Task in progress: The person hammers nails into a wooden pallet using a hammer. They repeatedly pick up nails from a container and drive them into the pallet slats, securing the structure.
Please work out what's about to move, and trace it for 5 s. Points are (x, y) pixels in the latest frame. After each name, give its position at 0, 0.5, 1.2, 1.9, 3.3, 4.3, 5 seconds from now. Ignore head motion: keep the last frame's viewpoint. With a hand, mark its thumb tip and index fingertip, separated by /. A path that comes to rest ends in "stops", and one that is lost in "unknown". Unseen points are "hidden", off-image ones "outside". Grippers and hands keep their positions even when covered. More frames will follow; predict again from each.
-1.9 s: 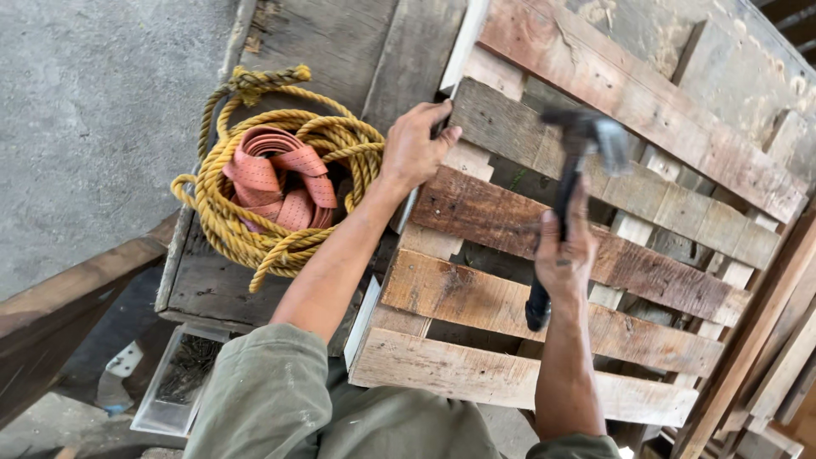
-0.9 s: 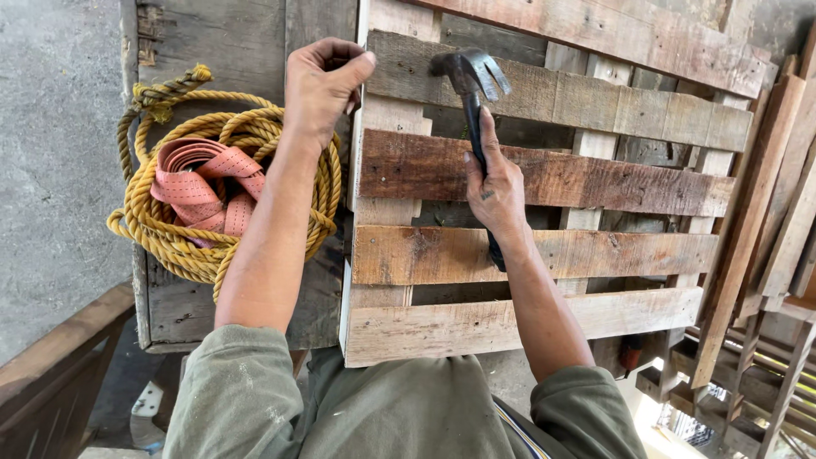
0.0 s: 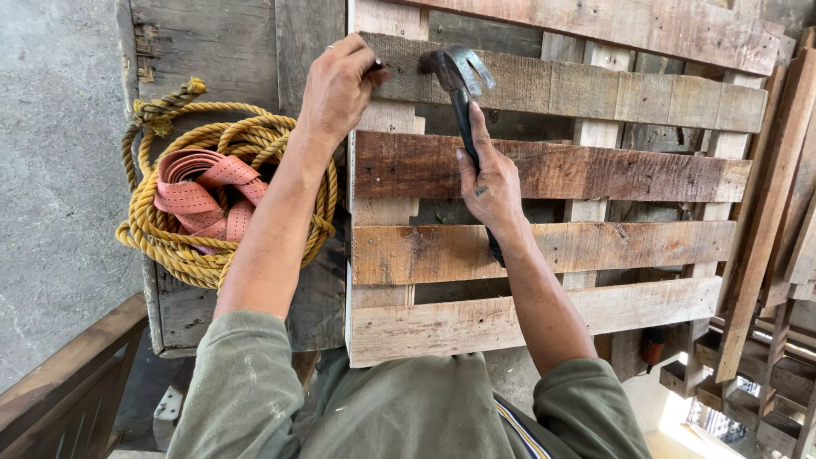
claw hammer with black grip: (472, 145) (458, 141) (464, 150) (473, 152) (487, 152) (559, 205) (528, 239)
left hand: (388, 70)/(376, 72) (390, 70)/(377, 71) (379, 72)/(380, 61) (369, 50)/(361, 33) (361, 48)/(354, 30) (363, 51)/(351, 26) (374, 64)/(363, 51)
right hand: (459, 152)/(481, 104) (447, 159)/(469, 109) (448, 160)/(472, 110) (456, 158)/(481, 109) (474, 155)/(501, 107) (559, 200)/(564, 167) (548, 128)/(563, 63)

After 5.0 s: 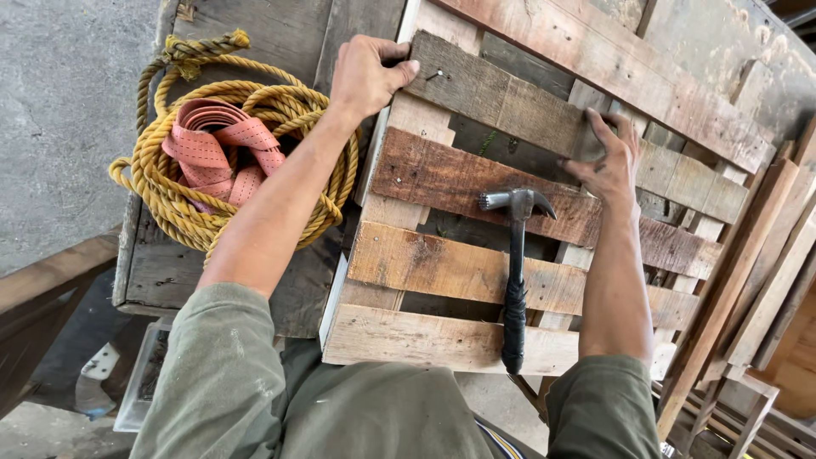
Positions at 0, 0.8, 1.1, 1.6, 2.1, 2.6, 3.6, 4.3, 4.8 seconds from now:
claw hammer with black grip: (516, 268) (516, 268) (516, 268) (516, 268) (525, 268) (538, 211) (493, 180) (563, 149) (493, 170)
left hand: (417, 65)/(408, 49) (411, 61)/(405, 48) (418, 67)/(411, 50) (415, 73)/(410, 57) (423, 68)/(416, 49) (434, 63)/(427, 52) (428, 56)/(423, 48) (424, 49)/(423, 42) (425, 45)/(418, 39)
right hand: (560, 168)/(589, 111) (562, 168)/(587, 115) (567, 171)/(592, 118) (576, 172)/(626, 136) (516, 272)/(532, 254) (546, 222)/(559, 186) (486, 172)/(521, 129) (546, 185)/(583, 151) (481, 185)/(515, 142)

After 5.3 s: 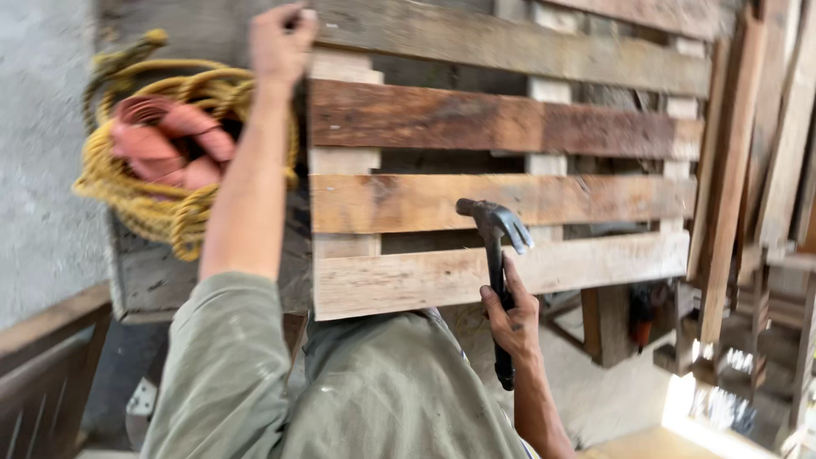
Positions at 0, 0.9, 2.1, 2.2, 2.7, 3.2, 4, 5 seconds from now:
claw hammer with black grip: (498, 287) (536, 314) (515, 271) (510, 272) (504, 279) (493, 313) (643, 282) (700, 251)
bunch of nails: hidden hidden hidden (182, 370) (147, 391) (208, 392) (593, 255) (687, 191)
left hand: (311, 16)/(304, 11) (321, 407)/(309, 402) (189, 361)/(180, 362) (180, 365)/(176, 368) (133, 389)/(140, 384) (177, 400)/(199, 374) (604, 233)/(608, 232) (692, 172)/(691, 172)
right hand: (484, 288)/(507, 254) (519, 316)/(526, 284) (498, 273)/(516, 240) (494, 274)/(513, 241) (485, 278)/(505, 244) (478, 314)/(487, 284) (637, 285)/(652, 256) (700, 255)/(695, 227)

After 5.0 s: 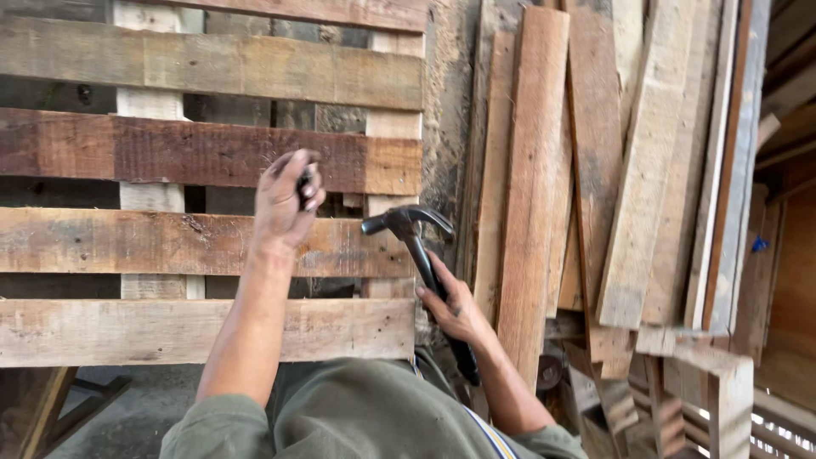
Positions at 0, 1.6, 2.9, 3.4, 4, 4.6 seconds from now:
claw hammer with black grip: (433, 283) (411, 244) (469, 217) (458, 215) (471, 214) (473, 221)
bunch of nails: (305, 186) (302, 192) (370, 126) (369, 128) (376, 118) (366, 122)
steel nail: hidden hidden (384, 116) (381, 115) (400, 118) (383, 110)
left hand: (301, 157)/(309, 158) (291, 181)/(309, 180) (390, 122)/(387, 123) (390, 119)/(387, 118) (400, 113)/(394, 117) (388, 114)/(387, 116)
right hand: (419, 288)/(427, 247) (396, 272)/(404, 242) (463, 218)/(477, 186) (454, 205)/(461, 180) (464, 207)/(479, 182) (466, 220)/(483, 187)

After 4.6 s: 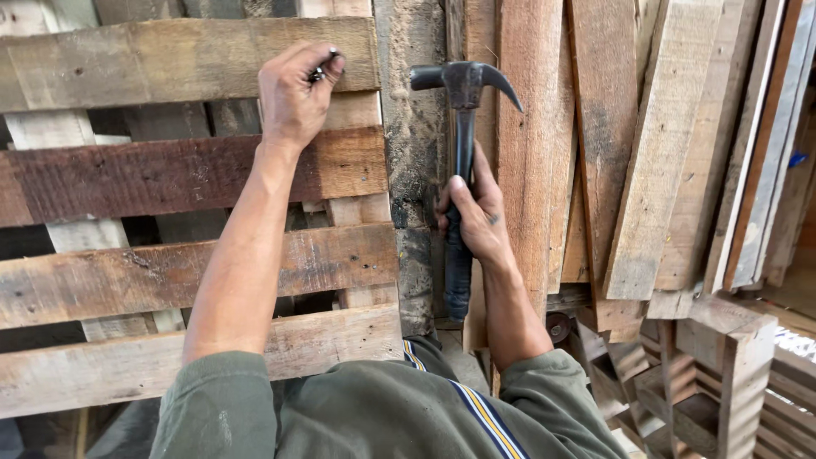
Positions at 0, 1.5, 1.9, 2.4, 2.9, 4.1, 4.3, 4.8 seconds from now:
claw hammer with black grip: (463, 179) (412, 147) (732, 263) (735, 287) (750, 275) (402, 141) (405, 146) (416, 156)
bunch of nails: (318, 73) hidden (271, 52) (271, 52) (268, 54) (260, 44) (209, 32) (259, 140)
steel nail: (333, 55) (349, 71) (362, 63) stops
left hand: (343, 59)/(342, 61) (349, 64)/(356, 60) (266, 32)/(256, 7) (261, 28)/(251, 29) (254, 16)/(247, 24) (251, 16)/(236, 14) (234, 28)/(226, 29) (243, 91)/(265, 86)
right hand: (454, 179)/(471, 135) (403, 153)/(410, 90) (563, 224)/(567, 192) (615, 229)/(600, 195) (531, 190)/(547, 160) (402, 140)/(396, 90) (398, 146)/(403, 98) (398, 153)/(421, 103)

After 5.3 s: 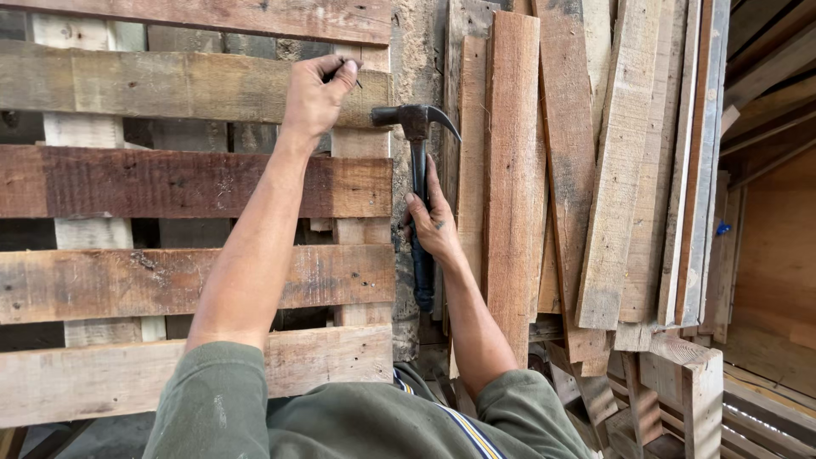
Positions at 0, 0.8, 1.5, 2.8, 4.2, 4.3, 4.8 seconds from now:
claw hammer with black grip: (420, 198) (475, 136) (429, 136) (694, 205) (425, 167) stops
bunch of nails: (330, 75) hidden hidden hidden (293, 58) (308, 59) (307, 6)
steel nail: (354, 78) (371, 78) (371, 75) (371, 75) hidden hidden hidden
left hand: (359, 67)/(362, 65) (367, 75)/(371, 73) (279, 38)/(268, 19) (280, 34)/(267, 19) (282, 26)/(302, 20) (295, 20)/(318, 17) (333, 2)/(328, 2)
right hand: (407, 196)/(430, 157) (452, 160)/(489, 115) (433, 141)/(444, 102) (528, 163)/(561, 139) (417, 174)/(432, 127) stops

